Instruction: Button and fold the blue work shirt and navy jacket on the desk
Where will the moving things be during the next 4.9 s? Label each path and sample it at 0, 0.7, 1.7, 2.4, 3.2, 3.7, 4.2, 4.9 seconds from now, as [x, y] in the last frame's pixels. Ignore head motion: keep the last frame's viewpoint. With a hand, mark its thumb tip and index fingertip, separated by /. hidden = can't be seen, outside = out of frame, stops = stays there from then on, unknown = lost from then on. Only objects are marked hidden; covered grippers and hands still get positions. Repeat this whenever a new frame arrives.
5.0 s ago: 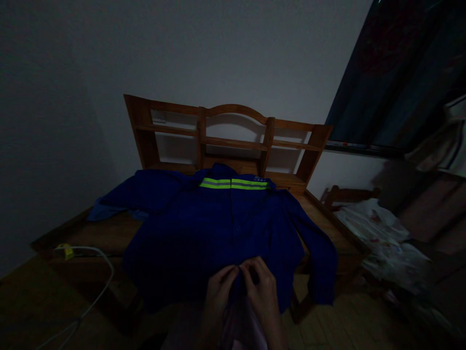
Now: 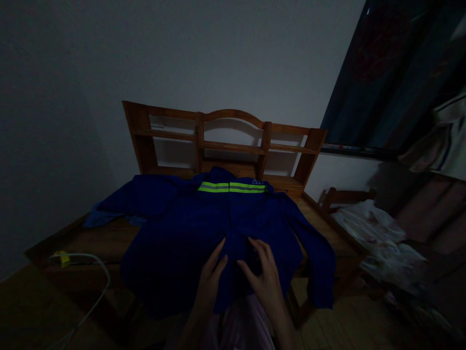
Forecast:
left hand: [226, 256]/[225, 240] [215, 224]/[211, 215] [196, 258]/[203, 271] [212, 254]/[215, 251] [215, 268]/[218, 273] [215, 268]/[214, 271] [214, 272]/[216, 275] [217, 269]/[218, 277]
right hand: [245, 260]/[252, 238] [224, 258]/[225, 236] [214, 252]/[212, 237] [240, 247]/[242, 244] [242, 260]/[244, 253] [225, 269]/[221, 263] [225, 266]/[225, 268] [225, 268]/[224, 272]

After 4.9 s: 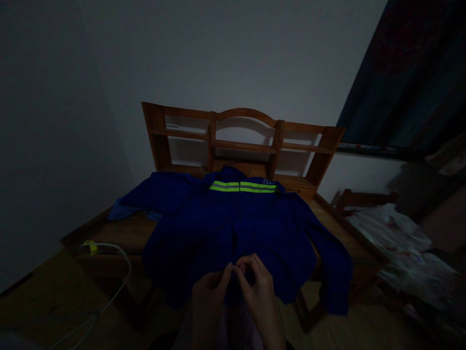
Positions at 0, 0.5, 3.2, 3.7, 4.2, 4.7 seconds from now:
navy jacket with reflective stripe: [234, 234] [234, 234] [233, 239] [235, 239] [236, 241] [231, 244]

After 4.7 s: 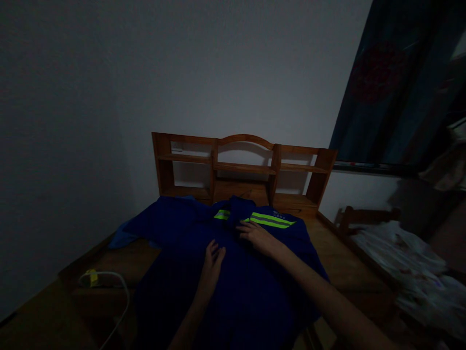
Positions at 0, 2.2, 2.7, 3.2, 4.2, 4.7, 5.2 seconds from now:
navy jacket with reflective stripe: [234, 272] [240, 263] [235, 260] [232, 263] [232, 262] [231, 264] [240, 260]
left hand: [221, 249]/[215, 241] [232, 190]/[233, 192] [209, 207]/[206, 207] [207, 215]/[203, 218] [179, 200]/[171, 188] unknown
right hand: [251, 238]/[242, 240] [302, 262]/[295, 245] [279, 235]/[278, 229] unknown

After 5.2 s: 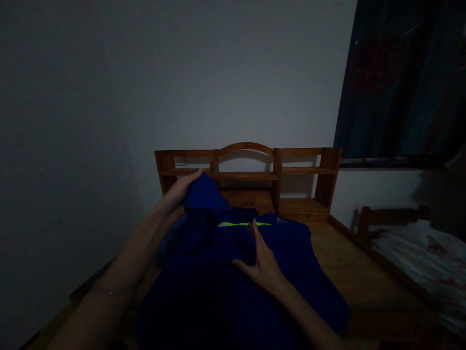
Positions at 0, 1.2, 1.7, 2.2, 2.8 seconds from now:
navy jacket with reflective stripe: [240, 276] [243, 276] [240, 276] [241, 274] [241, 266]
left hand: [212, 173]/[217, 183] [205, 246]/[208, 242] [207, 236]/[208, 235] [208, 228]/[208, 221] [205, 207]/[206, 202]
right hand: [238, 260]/[258, 222] [301, 243]/[303, 242] [284, 242]/[283, 227] [279, 248]/[280, 235] unknown

